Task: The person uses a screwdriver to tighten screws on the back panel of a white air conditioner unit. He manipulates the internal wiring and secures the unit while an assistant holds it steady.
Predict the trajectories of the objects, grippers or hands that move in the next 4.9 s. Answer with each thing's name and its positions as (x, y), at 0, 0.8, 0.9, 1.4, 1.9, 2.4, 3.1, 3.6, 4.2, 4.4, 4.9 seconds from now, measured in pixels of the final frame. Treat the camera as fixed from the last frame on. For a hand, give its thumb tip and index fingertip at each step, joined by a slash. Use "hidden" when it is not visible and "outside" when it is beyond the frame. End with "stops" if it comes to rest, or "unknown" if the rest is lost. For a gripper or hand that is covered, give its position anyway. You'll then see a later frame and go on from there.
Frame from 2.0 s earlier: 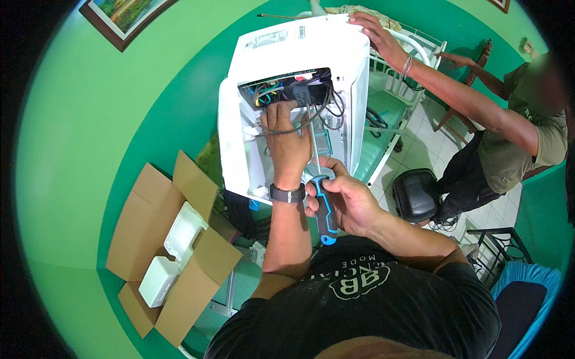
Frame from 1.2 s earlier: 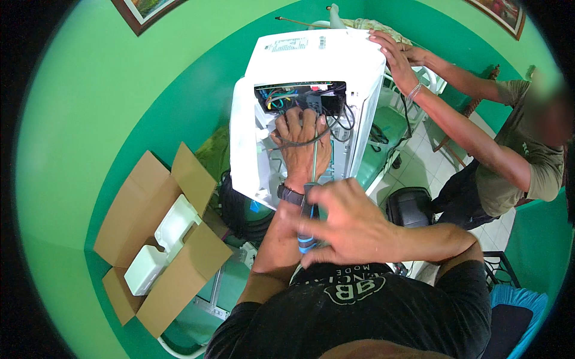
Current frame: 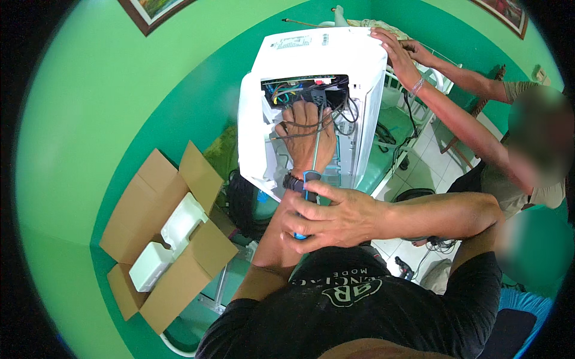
blue and black screwdriver: (311, 181) (339, 180) (338, 177) (335, 179) (319, 175) (314, 177) (310, 175) (313, 165) (308, 172) stops
dark grey electrical wires: (333, 117) (358, 114) (356, 113) (357, 112) (344, 117) (340, 120) (334, 118) stops
left hand: (327, 113)/(313, 114) (331, 130)/(321, 106) (330, 130)/(321, 105) (330, 128)/(324, 106) (337, 121)/(320, 105) (332, 121)/(319, 111) (333, 118)/(314, 110) stops
right hand: (311, 236)/(288, 237) (348, 228)/(332, 227) (349, 227)/(329, 232) (342, 225)/(319, 243) (319, 222)/(292, 237) (318, 230)/(294, 236) (312, 228)/(292, 235) (305, 240)/(298, 232) (295, 246)/(293, 230) (280, 238)/(287, 222) (278, 234)/(284, 221)

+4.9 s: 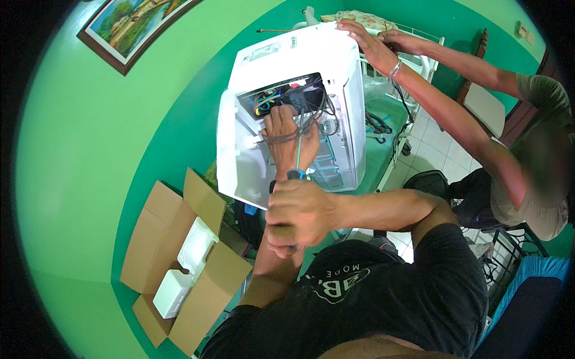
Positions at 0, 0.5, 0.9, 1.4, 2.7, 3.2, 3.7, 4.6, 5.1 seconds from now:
blue and black screwdriver: (296, 176) (302, 183) (300, 177) (298, 171) (352, 163) (350, 143) (351, 144) (346, 146) (343, 143)
dark grey electrical wires: (314, 118) (315, 122) (314, 120) (313, 114) (319, 129) (314, 132) (314, 135) (317, 135) (322, 131)
left hand: (312, 123)/(295, 115) (313, 123)/(294, 117) (312, 121)/(294, 116) (312, 118)/(292, 115) (318, 141)/(300, 125) (295, 149)/(297, 145) (287, 151)/(293, 145) (297, 144)/(296, 139) (305, 129)/(301, 134)
right hand: (277, 245)/(280, 231) (296, 255)/(292, 241) (289, 248)/(286, 238) (275, 236)/(281, 226) (331, 164)/(329, 148) (326, 142)/(328, 131) (325, 143)/(329, 139) (326, 141)/(336, 134) (326, 140)/(336, 134)

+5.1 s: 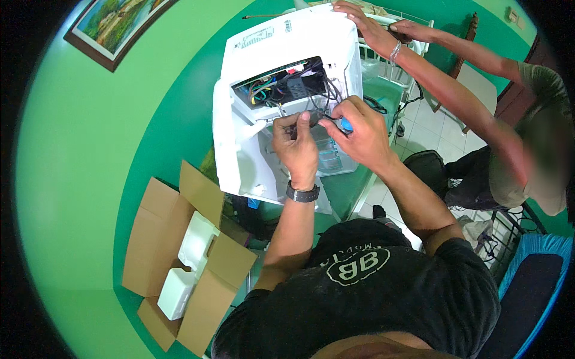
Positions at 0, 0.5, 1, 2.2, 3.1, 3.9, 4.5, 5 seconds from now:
blue and black screwdriver: (345, 125) (342, 112) (331, 114) hidden (343, 142) (300, 173) (302, 186) (300, 181)
dark grey electrical wires: (323, 114) (319, 102) (312, 100) (313, 102) (322, 95) (327, 97) stops
left hand: (304, 113)/(300, 118) (296, 109)/(280, 98) (301, 110)/(285, 95) (299, 115)/(289, 97) (309, 104)/(281, 98) (317, 99)/(295, 86) (319, 117)/(302, 102) (320, 114)/(298, 94)
right hand: (327, 123)/(338, 116) (330, 102)/(335, 98) (322, 105)/(331, 102) (325, 99)/(322, 88) (316, 136)/(316, 114) (294, 250)/(288, 241) (302, 260)/(297, 250) (292, 262)/(293, 251)

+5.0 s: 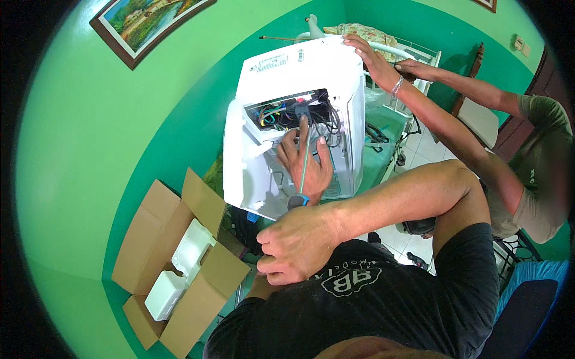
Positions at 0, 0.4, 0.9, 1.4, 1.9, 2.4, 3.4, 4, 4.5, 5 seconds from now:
blue and black screwdriver: (297, 201) (294, 192) (301, 200) (305, 195) (304, 192) (306, 190) (309, 185) (300, 188) (306, 185) (301, 183)
dark grey electrical wires: (330, 128) (330, 128) (330, 128) (335, 122) (334, 119) (334, 120) (335, 117) stops
left hand: (321, 141)/(303, 121) (317, 128)/(312, 115) (320, 137)/(310, 137) (331, 128)/(331, 135) (331, 128)/(325, 129) (330, 129)/(324, 128) (329, 126)/(326, 127) stops
right hand: (283, 274)/(285, 264) (283, 263)/(280, 254) (296, 271)/(297, 259) (301, 265)/(300, 256) (299, 260)/(298, 251) (304, 258)/(300, 250) (312, 242)/(298, 246) (310, 237)/(284, 247) (307, 233)/(286, 241) (310, 235)/(287, 247)

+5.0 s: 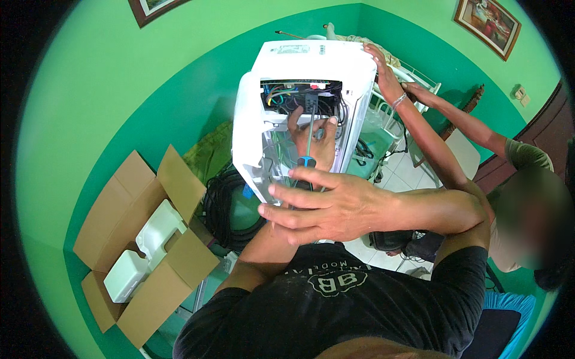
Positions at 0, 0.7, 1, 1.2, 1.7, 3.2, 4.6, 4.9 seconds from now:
blue and black screwdriver: (305, 165) (290, 165) (298, 161) (296, 162) (288, 170) (317, 163) (312, 166) (306, 170)
dark grey electrical wires: (339, 112) (334, 123) (340, 124) (340, 125) (335, 123) (336, 117) stops
left hand: (335, 121)/(329, 122) (323, 118)/(320, 119) (321, 119)/(320, 121) (324, 118)/(321, 120) (328, 121)/(321, 124) (307, 128)/(301, 113) (306, 123)/(303, 114) (303, 123)/(300, 116)
right hand: (303, 221)/(278, 230) (283, 228)/(257, 227) (283, 221)/(258, 225) (282, 221)/(258, 229) (280, 219)/(255, 226) (310, 249)/(309, 229) (287, 237)/(294, 224) (284, 240)/(290, 229)

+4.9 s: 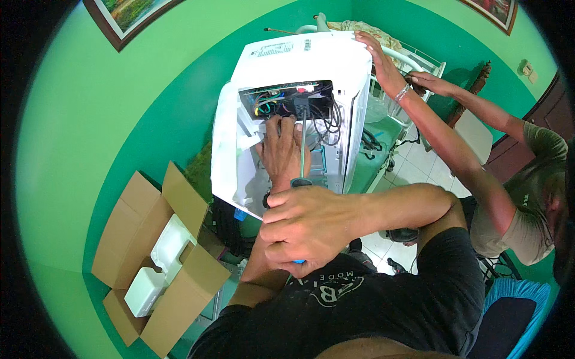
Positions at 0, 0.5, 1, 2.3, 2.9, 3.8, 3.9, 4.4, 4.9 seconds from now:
blue and black screwdriver: (301, 183) (295, 182) (379, 161) (358, 137) (334, 137) (328, 134) (327, 133) hidden hidden
dark grey electrical wires: (328, 121) (328, 121) (332, 138) (335, 116) (319, 121) (316, 119) (315, 119) (312, 120) (317, 124)
left hand: (298, 127)/(294, 119) (303, 126)/(293, 115) (315, 165)/(312, 156) (312, 114)/(309, 112) (314, 134)/(314, 128) (304, 131)/(289, 112) (304, 131)/(290, 112) (308, 134)/(293, 111) (306, 129)/(295, 108)
right hand: (284, 259)/(289, 249) (267, 263)/(280, 247) (387, 152)/(381, 145) (336, 129)/(347, 123) (323, 128)/(330, 118) (323, 127)/(326, 113) (324, 126)/(327, 113) (320, 126)/(322, 114) (323, 120)/(324, 113)

